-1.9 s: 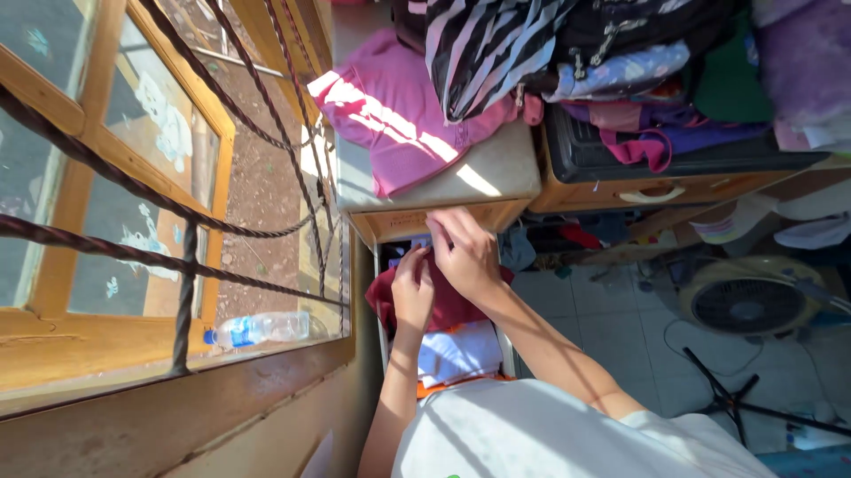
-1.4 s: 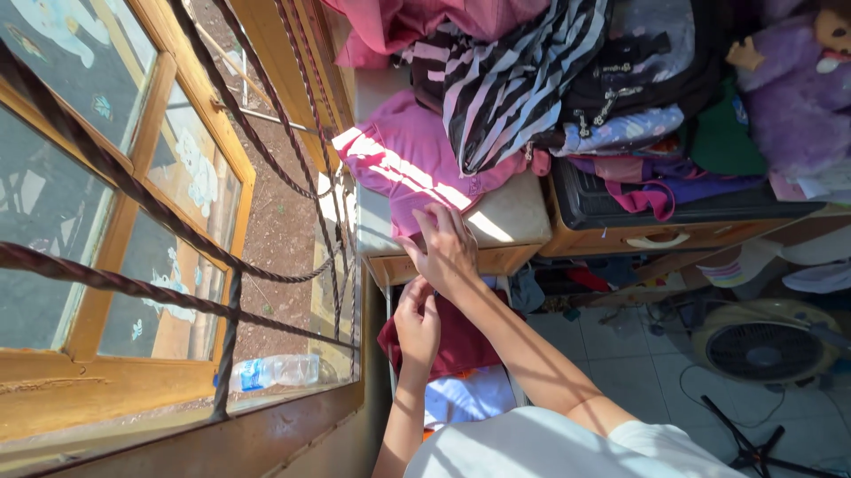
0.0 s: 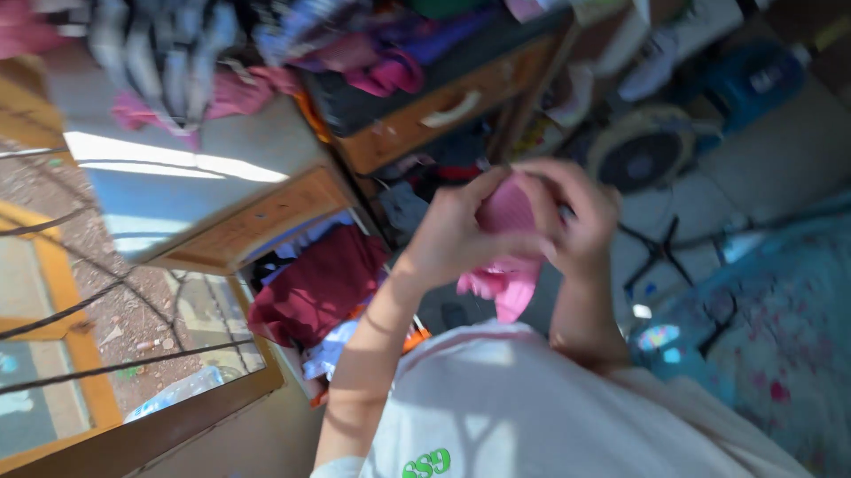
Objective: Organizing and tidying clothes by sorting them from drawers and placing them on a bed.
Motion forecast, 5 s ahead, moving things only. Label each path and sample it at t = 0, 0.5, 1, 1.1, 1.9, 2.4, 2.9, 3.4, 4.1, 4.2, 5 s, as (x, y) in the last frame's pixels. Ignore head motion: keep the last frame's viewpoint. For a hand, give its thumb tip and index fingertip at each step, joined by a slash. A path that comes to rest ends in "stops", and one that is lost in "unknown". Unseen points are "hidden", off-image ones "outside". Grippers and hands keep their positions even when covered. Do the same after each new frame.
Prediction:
pink top with ruffled trim: (508, 239) (480, 196) (431, 198) (428, 187) (540, 207) (553, 199) (548, 200) (483, 239) (508, 205) (511, 213) (549, 221)
left hand: (541, 244)/(521, 179) (441, 128)/(431, 125) (322, 142)/(324, 151) (314, 140)/(319, 144) (532, 205)/(505, 137) (468, 242)/(446, 229) (428, 230)/(426, 213) (382, 195)/(433, 195) (485, 216)/(428, 112) (478, 221)/(458, 117) (452, 188)/(453, 203)
right hand: (524, 175)/(531, 166) (574, 225)/(577, 208) (660, 191)/(650, 175) (663, 185)/(657, 178) (595, 179)/(576, 164) (685, 149)/(680, 141) (648, 201)/(667, 163) (527, 219)/(511, 195) (574, 188)/(557, 150) (565, 175)/(565, 149) (630, 176)/(652, 160)

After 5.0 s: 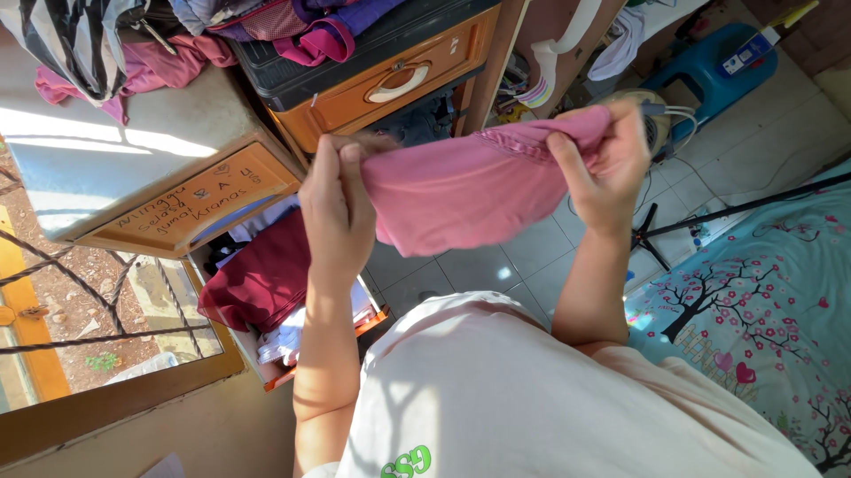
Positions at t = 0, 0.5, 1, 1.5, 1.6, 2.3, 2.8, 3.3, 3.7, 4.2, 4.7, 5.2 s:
pink top with ruffled trim: (472, 186) (452, 211) (387, 156) (399, 197) (386, 203) (277, 269) (273, 256) (275, 250) (285, 251) stops
folded bluish-white clothes: (283, 339) (283, 339) (283, 339) (283, 339) (283, 339) (283, 339) (283, 339) (283, 339) (283, 339) (289, 328) (287, 321) (268, 309)
left hand: (348, 144)/(353, 161) (347, 141)/(351, 149) (359, 208)/(383, 205) (331, 224)/(377, 196) (324, 235)/(363, 209) (254, 301)/(248, 291) (284, 271)/(251, 254) (286, 258)/(252, 245) (272, 302)/(260, 304) (299, 337)/(286, 323) (327, 325)/(295, 299) (324, 309)/(284, 296)
right hand: (553, 139)/(574, 121) (454, 182)/(473, 186) (452, 85)/(437, 108) (372, 224)/(367, 183) (366, 225)/(360, 202) (285, 247)/(287, 218) (279, 271)/(272, 238) (284, 257)/(275, 231) (318, 279)/(317, 274) (355, 320)/(298, 313) (328, 300)/(311, 302) (316, 310)/(302, 285)

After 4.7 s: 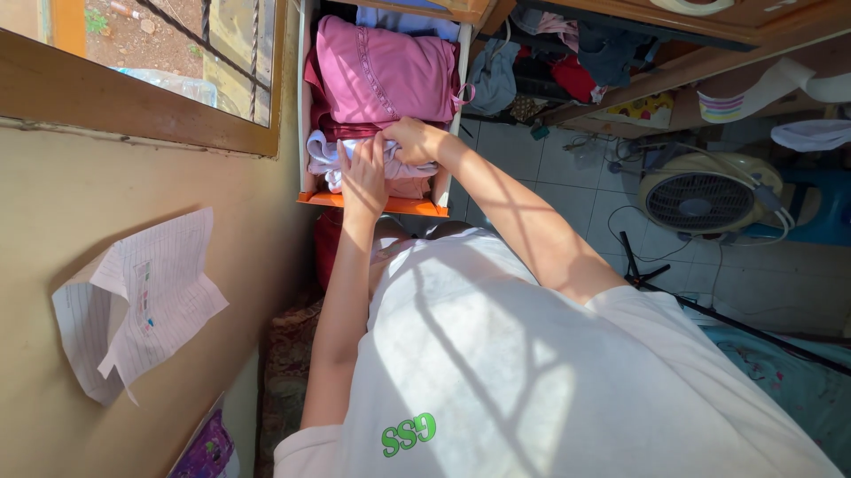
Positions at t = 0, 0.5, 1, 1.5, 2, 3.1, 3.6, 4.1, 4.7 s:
folded bluish-white clothes: (379, 159) (381, 143) (382, 131) (338, 95) (345, 119) (352, 104) (331, 95) (338, 104) (324, 91)
bundle of pale pinkish-white clothes: (406, 187) (406, 187) (406, 187) (375, 166) (383, 177) (381, 182) (385, 169) (385, 173) (402, 163)
left hand: (386, 179)/(377, 132) (397, 164)/(372, 123) (358, 145)/(361, 121) (329, 133)/(309, 112) (332, 159)/(322, 120) (330, 143)/(320, 107) (310, 130)/(304, 114) (317, 136)/(313, 122) (305, 127)/(297, 112)
right hand: (399, 154)/(380, 143) (391, 160)/(396, 125) (403, 161)/(402, 104) (390, 185)/(417, 169) (381, 185)/(400, 180) (384, 172)/(429, 156) (392, 159)/(396, 173) (393, 153)/(390, 153) (418, 155)/(445, 148)

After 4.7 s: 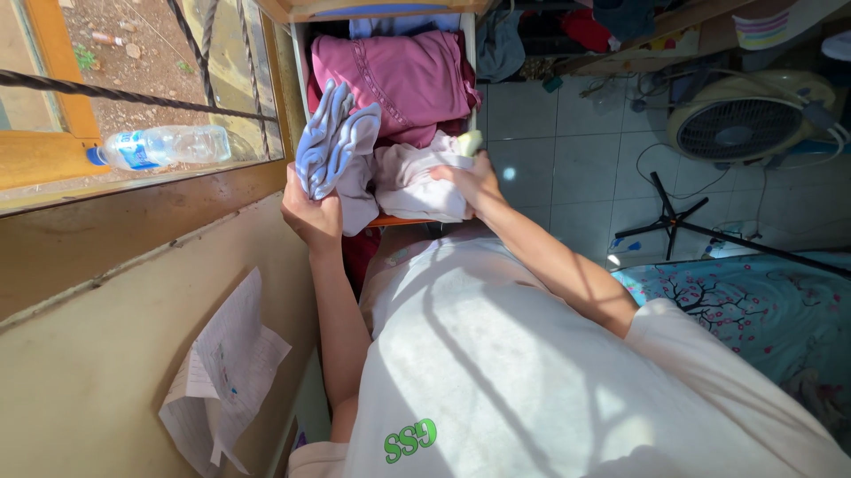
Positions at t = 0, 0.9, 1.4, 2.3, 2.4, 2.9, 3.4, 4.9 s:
folded bluish-white clothes: (336, 143) (311, 163) (387, 186) (394, 181) (395, 183) (396, 180) hidden hidden
bundle of pale pinkish-white clothes: (420, 178) (460, 113) (473, 101) (477, 85) (481, 80) (476, 74) (384, 177) (389, 175)
left hand: (323, 174)/(312, 163) (324, 198)/(272, 185) (407, 214)/(417, 169) (420, 163)/(418, 147) (421, 174)/(415, 168) (418, 169)/(417, 158) (395, 143)/(391, 140) (420, 180)/(370, 151)
right hand: (435, 172)/(461, 157) (523, 94)/(510, 90) (554, 83)/(541, 75) (550, 82)/(530, 71) (550, 75)/(529, 65) (524, 72)/(499, 60) (436, 158)/(427, 159) (429, 196)/(411, 138)

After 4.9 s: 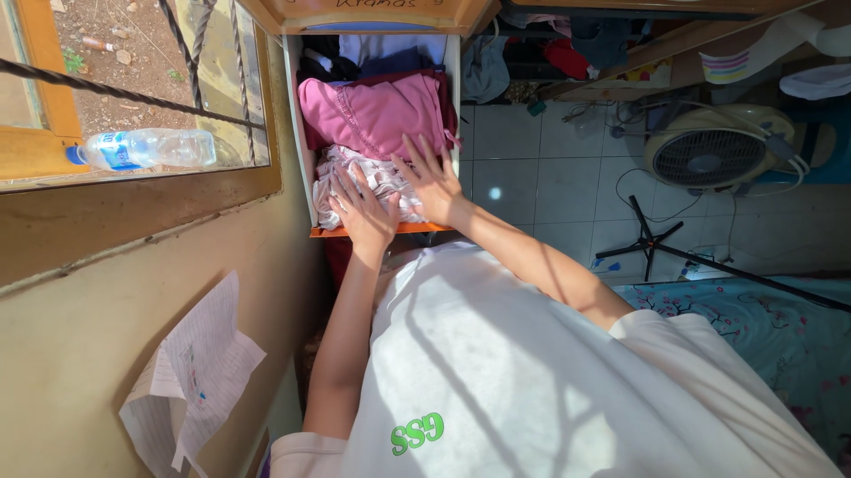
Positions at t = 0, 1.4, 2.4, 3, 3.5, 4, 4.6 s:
pink top with ruffled trim: (375, 114) (371, 82) (386, 81) stops
bundle of pale pinkish-white clothes: (370, 189) (372, 186) (377, 184) (376, 185) (379, 190) (391, 173) (391, 173)
white plastic drawer with orange front: (376, 139) (376, 139) (376, 139) (376, 139) (398, 158) (395, 137) (379, 107)
left hand: (400, 195)/(352, 165) (412, 196)/(418, 172) (374, 189)/(375, 154) (366, 216)/(358, 183) (372, 241)/(367, 220) (366, 213)/(364, 204) (375, 179)/(367, 165)
right hand: (408, 211)/(392, 154) (423, 121)/(383, 82) (414, 203)/(410, 196) (417, 225)/(423, 209) (432, 237)/(426, 227) (436, 215)/(433, 195) (449, 94)/(466, 96)

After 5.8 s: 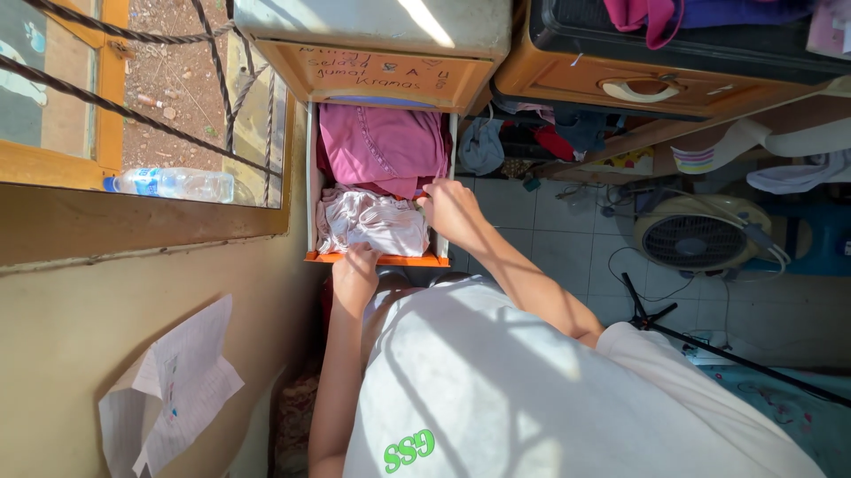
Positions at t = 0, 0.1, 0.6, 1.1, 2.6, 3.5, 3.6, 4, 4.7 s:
plain pink garment: hidden hidden outside outside (486, 102) (619, 211) (613, 214) (612, 213) (582, 222)
left hand: (371, 259)/(380, 253) (383, 252)/(392, 242) (420, 173)/(435, 150) (426, 6)/outside (452, 61)/(436, 24) (560, 192)/(571, 164) (557, 179)/(569, 152) (562, 219)/(586, 182) (545, 221)/(547, 184)
right hand: (423, 198)/(429, 197) (420, 196)/(424, 188) (442, 146)/(444, 132) outside (513, 111)/(537, 52) (700, 259)/(709, 218) (718, 252)/(716, 220) (740, 234)/(755, 213) (663, 263)/(670, 230)

